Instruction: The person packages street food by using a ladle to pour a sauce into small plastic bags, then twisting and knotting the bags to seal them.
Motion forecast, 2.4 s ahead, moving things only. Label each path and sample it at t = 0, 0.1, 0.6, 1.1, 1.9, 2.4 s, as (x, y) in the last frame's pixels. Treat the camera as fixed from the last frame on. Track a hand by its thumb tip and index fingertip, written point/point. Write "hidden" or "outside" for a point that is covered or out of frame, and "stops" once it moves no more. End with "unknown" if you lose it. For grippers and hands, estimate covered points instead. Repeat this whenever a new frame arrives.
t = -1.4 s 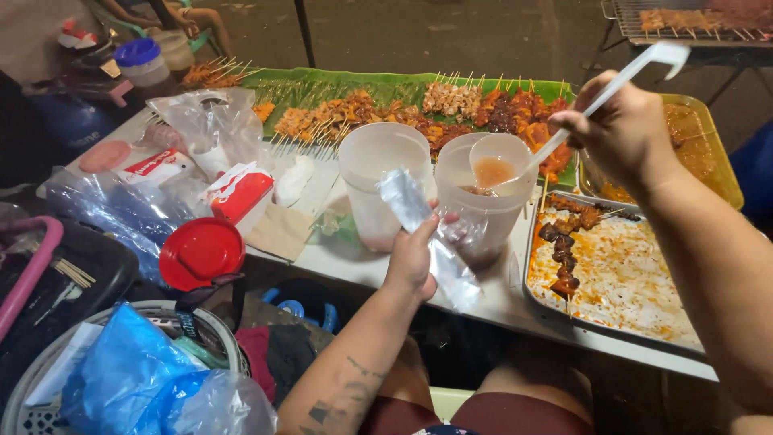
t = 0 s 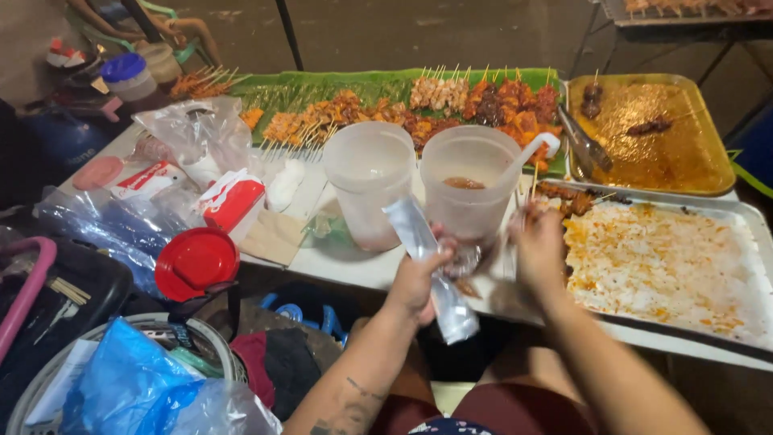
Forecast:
narrow bundle of empty clear plastic bags: (431, 269) (435, 295) (464, 302) (496, 298) (433, 318) (473, 379)
small clear bag of sauce: (461, 257) (469, 296) hidden hidden (494, 333) hidden
left hand: (453, 253)/(444, 227) (459, 280)/(452, 252) (477, 334)/(475, 281) (493, 331)/(503, 267) (475, 324)/(461, 300) (463, 379)/(469, 324)
right hand: (510, 215)/(519, 213) (471, 257)/(466, 277) (480, 311)/(484, 303) (482, 349)/(473, 344) (499, 340)/(489, 346) (487, 374)/(467, 350)

